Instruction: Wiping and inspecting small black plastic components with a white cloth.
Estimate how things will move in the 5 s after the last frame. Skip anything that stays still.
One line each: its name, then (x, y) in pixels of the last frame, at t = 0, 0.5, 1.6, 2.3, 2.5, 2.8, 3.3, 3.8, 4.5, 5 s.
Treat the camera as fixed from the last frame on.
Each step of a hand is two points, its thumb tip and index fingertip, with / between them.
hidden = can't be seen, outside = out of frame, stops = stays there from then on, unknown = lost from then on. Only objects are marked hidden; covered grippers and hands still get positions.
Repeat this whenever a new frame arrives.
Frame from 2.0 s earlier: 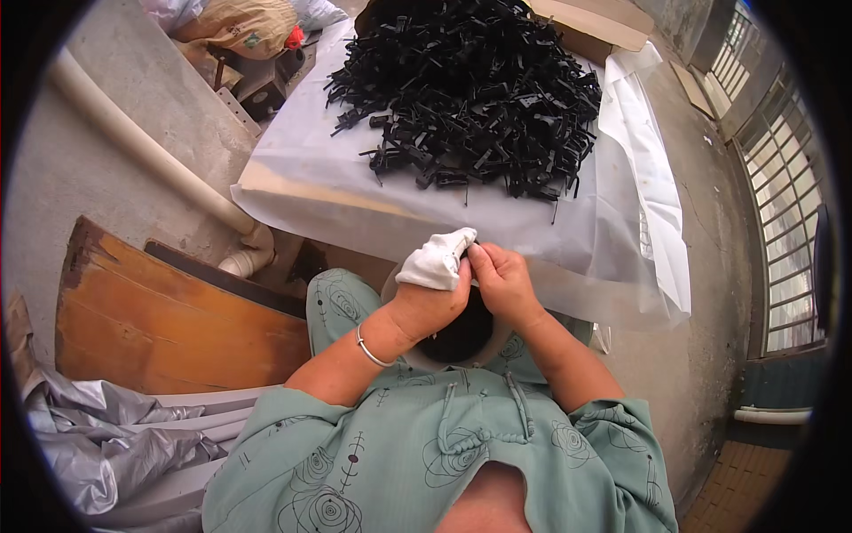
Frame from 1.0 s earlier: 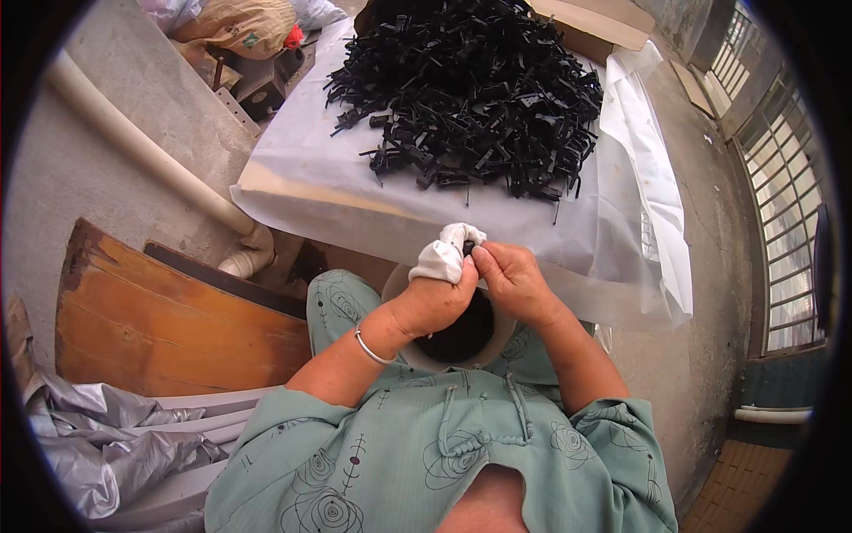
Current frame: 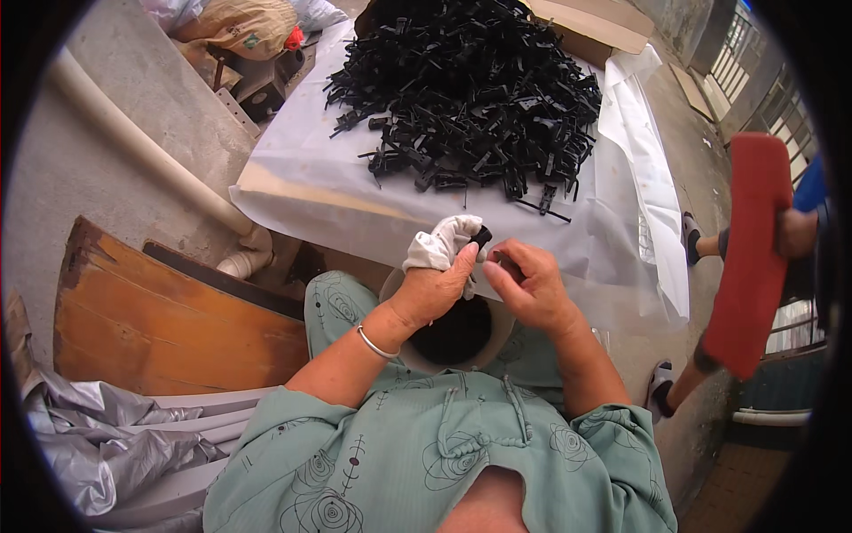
small black plastic component: (481, 239) (474, 247) (451, 242) (458, 250) (466, 254) hidden hidden hidden hidden hidden
small black plastic component: (547, 199) (547, 199) (547, 199) (547, 199) (547, 199) (547, 199) (479, 241) (483, 256) (473, 259) (449, 241)
left hand: (477, 246)/(476, 228) (473, 262)/(477, 235) (461, 250)/(455, 221) (467, 261)/(474, 239) (467, 268)/(475, 246) (451, 268)/(459, 242) (483, 253)/(485, 231) (478, 269)/(484, 246) (471, 269)/(476, 241) (460, 252)/(457, 224)
right hand: (485, 268)/(492, 262) (488, 248)/(497, 260) (483, 251)/(481, 255) (475, 257)/(481, 268) (469, 259)/(478, 275) (548, 216)/(558, 220) (492, 270)/(497, 268) (482, 245)/(495, 255) (476, 257)/(472, 275) (475, 261)/(477, 265)

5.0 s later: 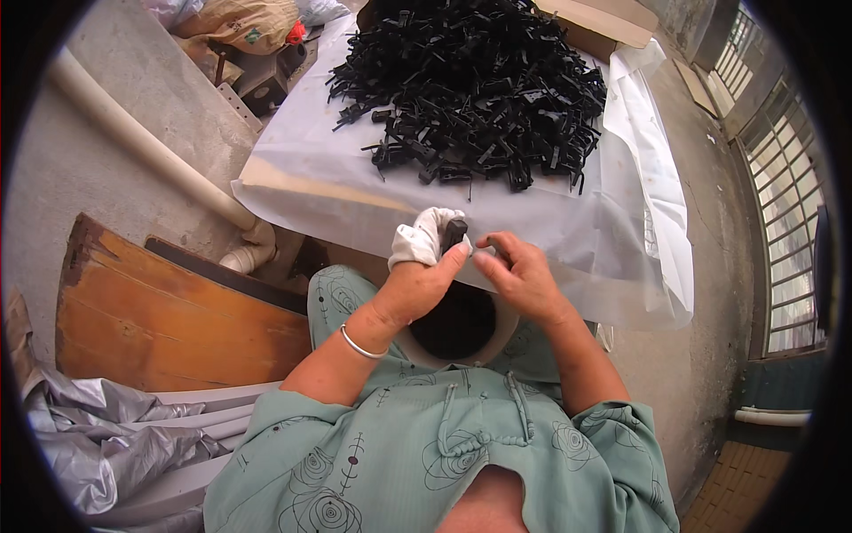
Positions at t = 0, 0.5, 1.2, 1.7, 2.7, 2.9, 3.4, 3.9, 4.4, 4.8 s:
small black plastic component: (455, 233) (469, 249) hidden hidden hidden hidden hidden hidden hidden hidden
small black plastic component: hidden hidden (521, 177) (507, 252) (476, 250) (466, 240) (475, 244) (465, 243) (454, 246) (448, 242)
left hand: (466, 245)/(463, 217) (470, 262)/(480, 238) (455, 252)/(462, 229) (487, 265)/(504, 237) (474, 256)/(478, 227) (472, 247)/(469, 216) (475, 260)/(490, 236) (466, 257)/(473, 235) (458, 258)/(464, 236) (452, 254)/(466, 231)
right hand: (481, 254)/(483, 258) (479, 254)/(485, 264) (517, 194)/(528, 191) (501, 267)/(505, 245) (480, 247)/(481, 264) (487, 244)/(485, 257) (484, 247)/(491, 243) (468, 248)/(472, 260) (460, 250)/(469, 265) (500, 200)/(508, 214)

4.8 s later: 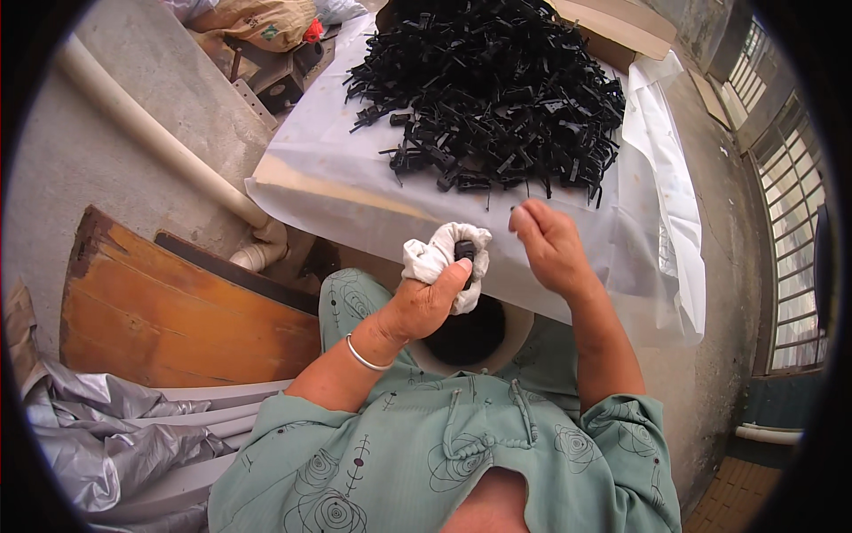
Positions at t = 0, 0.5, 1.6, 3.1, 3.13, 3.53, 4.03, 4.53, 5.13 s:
small black plastic component: hidden hidden (491, 369) (502, 268) (501, 268) (496, 264) (489, 257) (470, 247) (474, 254)
left hand: (469, 264)/(483, 241) (472, 281)/(481, 256) (485, 377)/(519, 373) (497, 265)/(497, 252) (497, 266)/(495, 253) (500, 267)/(503, 254) (487, 270)/(488, 246) (482, 262)/(474, 229) (479, 267)/(489, 245)
right hand: (518, 210)/(524, 225) (485, 263)/(495, 274) (531, 345)/(534, 338) (479, 323)/(484, 306) (480, 325)/(484, 309) (505, 279)/(513, 268) (501, 261)/(508, 264) (494, 260)/(495, 264) (490, 258)/(497, 267)

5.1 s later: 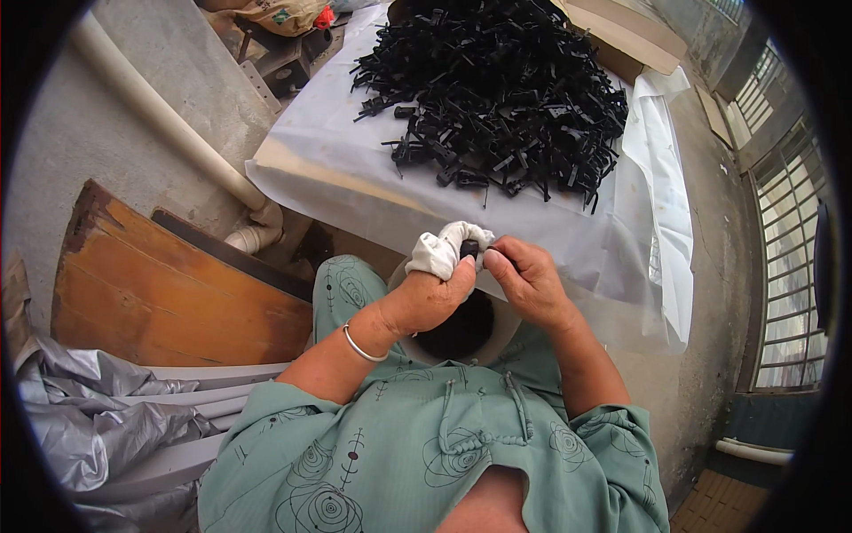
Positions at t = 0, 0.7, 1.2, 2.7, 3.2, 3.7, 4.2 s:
small black plastic component: hidden hidden (503, 321) (467, 246) (462, 231) (470, 246) (464, 241)
left hand: (473, 262)/(484, 241) (450, 255)/(452, 232) (483, 310)/(499, 308) (467, 254)/(467, 228) (472, 243)/(465, 211) (476, 262)/(485, 232) (462, 254)/(469, 232)
right hand: (484, 254)/(490, 263) (476, 197)/(495, 198) (511, 286)/(516, 283) (474, 245)/(475, 264) (478, 258)/(480, 259) (481, 250)/(489, 261) (473, 238)/(484, 254)

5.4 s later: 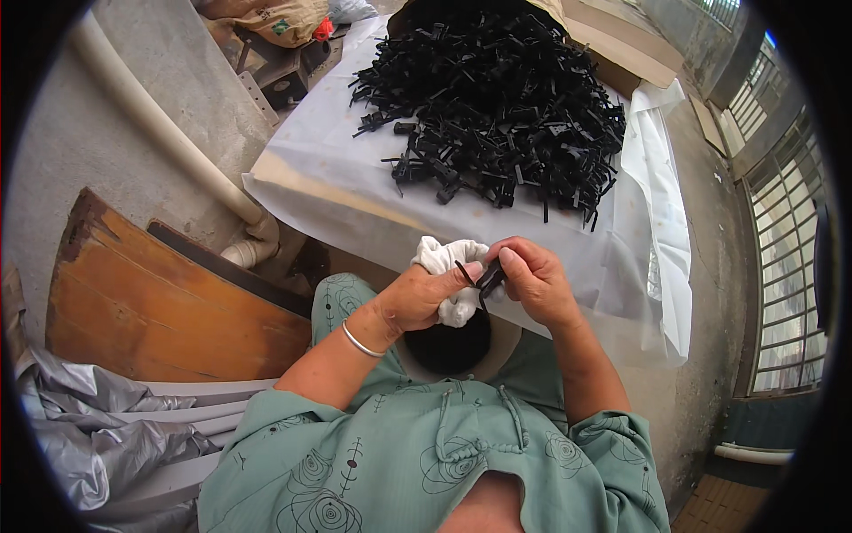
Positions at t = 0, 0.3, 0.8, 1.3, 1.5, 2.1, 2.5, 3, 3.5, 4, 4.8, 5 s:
small black plastic component: (490, 277) (471, 250) (463, 260) (431, 240) (446, 255) (454, 260) (449, 257) hidden hidden hidden hidden hidden
small black plastic component: hidden hidden hidden hidden hidden hidden hidden (459, 196) (458, 226) (467, 270) (441, 243) (432, 236)
left hand: (480, 262)/(495, 254) (468, 260)/(472, 236) (460, 271)/(460, 240) (441, 250)/(440, 220) (448, 265)/(458, 234) (450, 272)/(466, 251) (444, 273)/(454, 247) (442, 263)/(441, 235) (459, 242)/(444, 213) (468, 277)/(476, 257) (451, 257)/(444, 227) (442, 250)/(441, 222)
right hand: (499, 254)/(488, 255) (464, 281)/(475, 263) (467, 260)/(476, 273) (466, 278)/(467, 270) (461, 265)/(465, 264) (459, 265)/(465, 286) (448, 260)/(452, 280) (477, 195)/(483, 194) (464, 242)/(472, 243) (466, 236)/(485, 243) (463, 252)/(462, 262) (466, 267)/(467, 262)

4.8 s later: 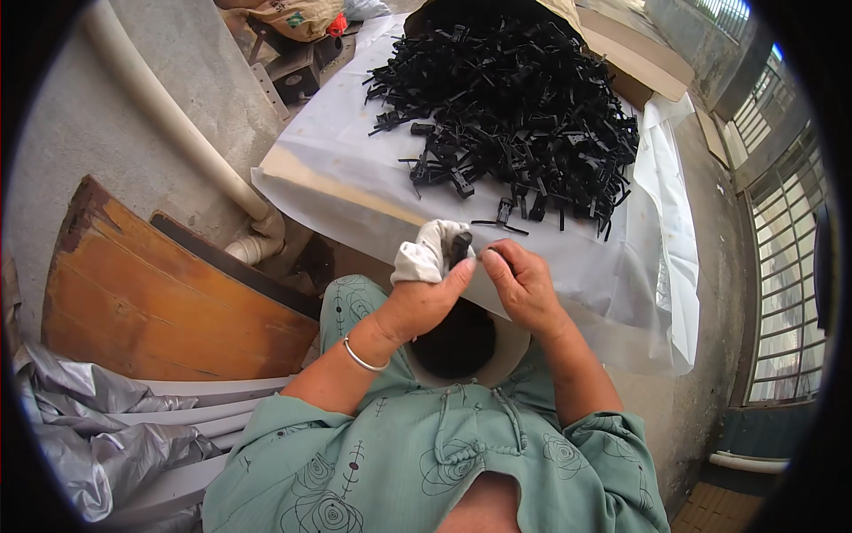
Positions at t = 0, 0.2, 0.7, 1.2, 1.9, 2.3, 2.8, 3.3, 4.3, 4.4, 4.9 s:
small black plastic component: (505, 212) (505, 212) (505, 212) (505, 212) (486, 265) (475, 259) (479, 261) (464, 243) (468, 263) (467, 264) hidden
small black plastic component: hidden hidden hidden hidden (503, 202) (503, 202) (503, 202) (503, 202) (503, 202) (503, 202) (469, 243)
left hand: (470, 261)/(464, 231) (462, 254)/(461, 225) (473, 273)/(481, 247) (461, 266)/(470, 253) (477, 263)/(483, 243) (474, 268)/(476, 240) (476, 271)/(480, 241) (470, 254)/(469, 225) (468, 279)/(476, 255) (468, 277)/(476, 253) (461, 237)/(468, 232)
right hand: (482, 257)/(480, 266) (483, 271)/(485, 266) (479, 265)/(486, 271) (516, 233)/(523, 237) (480, 255)/(494, 257) (480, 258)/(481, 275) (485, 256)/(482, 277) (490, 271)/(490, 267) (473, 268)/(478, 288) (477, 265)/(481, 284) (485, 266)/(491, 263)

